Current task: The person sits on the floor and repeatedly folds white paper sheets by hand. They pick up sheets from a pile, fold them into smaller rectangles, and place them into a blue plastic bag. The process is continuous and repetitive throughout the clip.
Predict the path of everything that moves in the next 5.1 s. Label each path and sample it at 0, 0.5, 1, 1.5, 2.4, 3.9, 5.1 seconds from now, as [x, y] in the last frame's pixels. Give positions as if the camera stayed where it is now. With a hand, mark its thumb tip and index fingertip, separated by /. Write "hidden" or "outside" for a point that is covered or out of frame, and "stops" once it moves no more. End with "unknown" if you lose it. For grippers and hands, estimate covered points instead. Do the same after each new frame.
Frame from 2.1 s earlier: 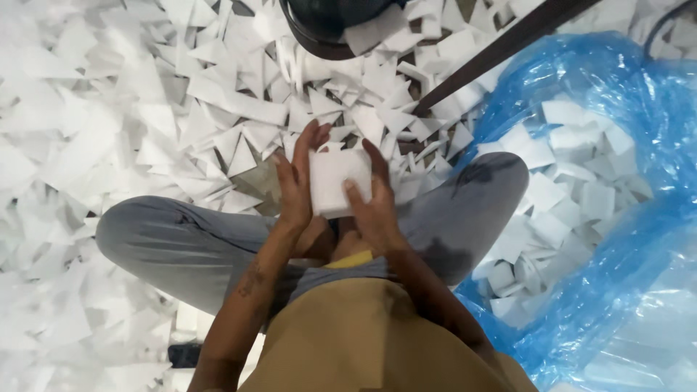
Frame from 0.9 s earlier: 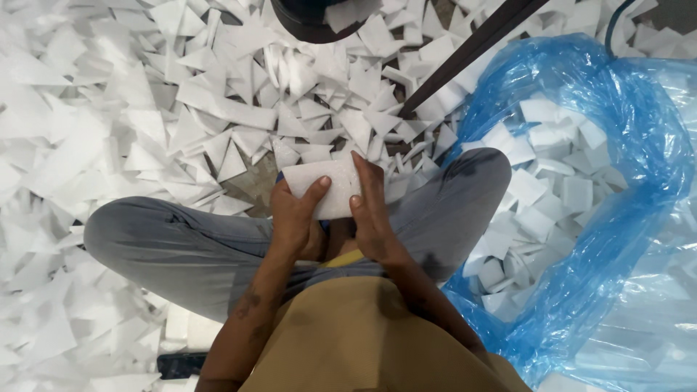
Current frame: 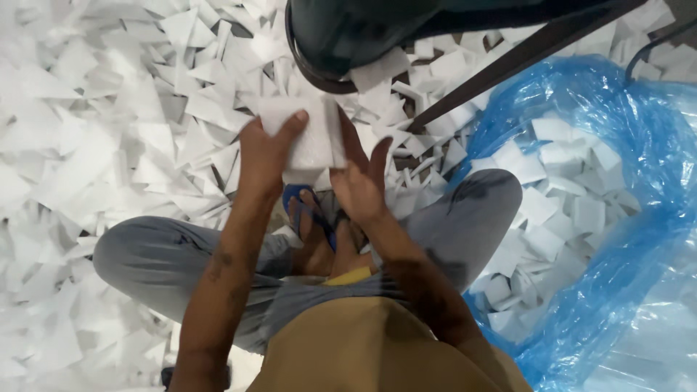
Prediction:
white foam sheet stack: [303, 135] [300, 164] [371, 216] outside hidden hidden hidden
white foam sheet stack: hidden hidden hidden hidden hidden [396, 247] [357, 174]
left hand: [303, 114]/[300, 110] [310, 164]/[296, 159] [332, 180]/[341, 185] [351, 224]/[341, 190] [384, 210]/[385, 184] [359, 217]/[368, 201] [283, 129]/[348, 109]
right hand: [390, 142]/[334, 111] [319, 182]/[322, 137] [391, 226]/[390, 204] outside [554, 214]/[555, 208] [404, 272]/[442, 226] [365, 165]/[385, 127]

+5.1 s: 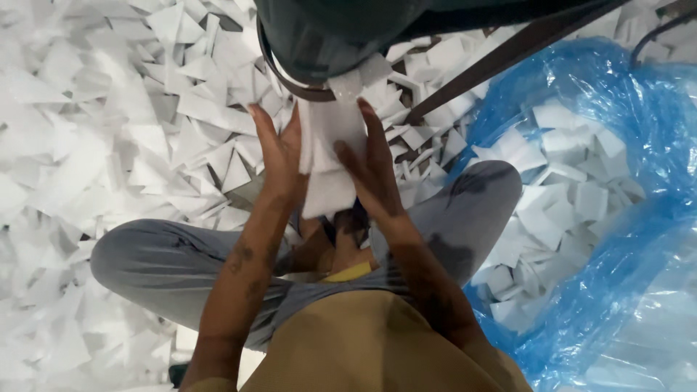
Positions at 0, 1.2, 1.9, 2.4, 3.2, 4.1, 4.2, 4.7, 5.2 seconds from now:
white foam sheet stack: [330, 152] [358, 169] [328, 216] [328, 215] [280, 98] [344, 193] [389, 206] hidden hidden
left hand: [250, 108]/[319, 86] [315, 192]/[320, 176] [330, 209]/[328, 193] [335, 209]/[328, 193] [286, 78]/[282, 71] [315, 174]/[321, 177] [330, 170]/[324, 175] [345, 203]/[332, 182] [348, 196]/[344, 173]
right hand: [337, 142]/[356, 103] [388, 198]/[401, 160] [357, 232]/[362, 183] [370, 228]/[361, 178] [379, 96]/[323, 82] [371, 203]/[366, 182] [404, 211]/[404, 186] [675, 278]/[657, 250] [502, 211]/[506, 202]

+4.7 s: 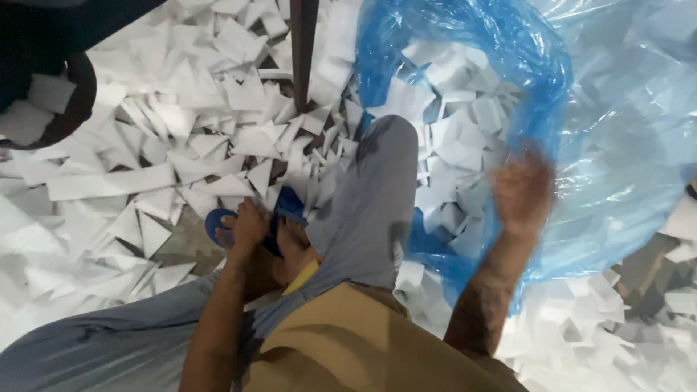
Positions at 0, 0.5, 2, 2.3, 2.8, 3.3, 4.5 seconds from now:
white foam sheet stack: hidden hidden [273, 230] [265, 232] [221, 212] [168, 153] [214, 250]
left hand: [273, 211]/[252, 196] [270, 203]/[258, 183] [230, 226]/[248, 203] [224, 231]/[242, 203] [148, 196]/[199, 161] [33, 126]/[105, 74] [201, 247]/[199, 237]
right hand: [551, 164]/[530, 146] [416, 162]/[417, 152] [267, 235]/[288, 184] [257, 240]/[278, 187] [213, 193]/[218, 158] [177, 115]/[172, 100] [235, 247]/[228, 202]

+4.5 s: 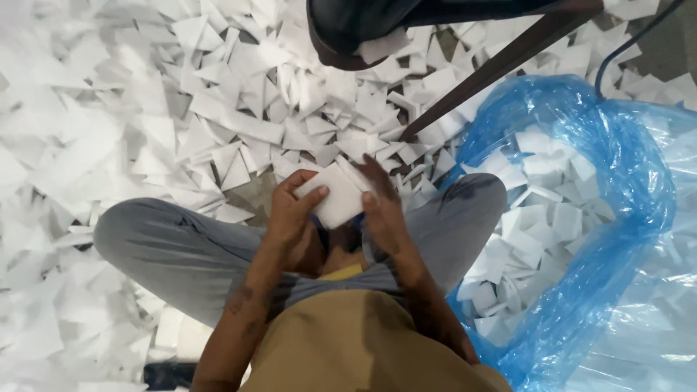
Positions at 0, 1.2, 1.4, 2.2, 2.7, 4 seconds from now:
white foam sheet stack: [334, 193] [333, 163] [323, 129] [327, 150] [385, 190] hidden
left hand: [322, 187]/[320, 179] [341, 157]/[332, 150] [329, 122]/[320, 113] [343, 154]/[322, 143] [339, 167]/[343, 172] [373, 169]/[379, 158]
right hand: [365, 194]/[366, 161] [390, 165]/[365, 135] [391, 127]/[351, 100] [346, 157]/[346, 124] [406, 200]/[403, 186] [493, 248]/[499, 255]

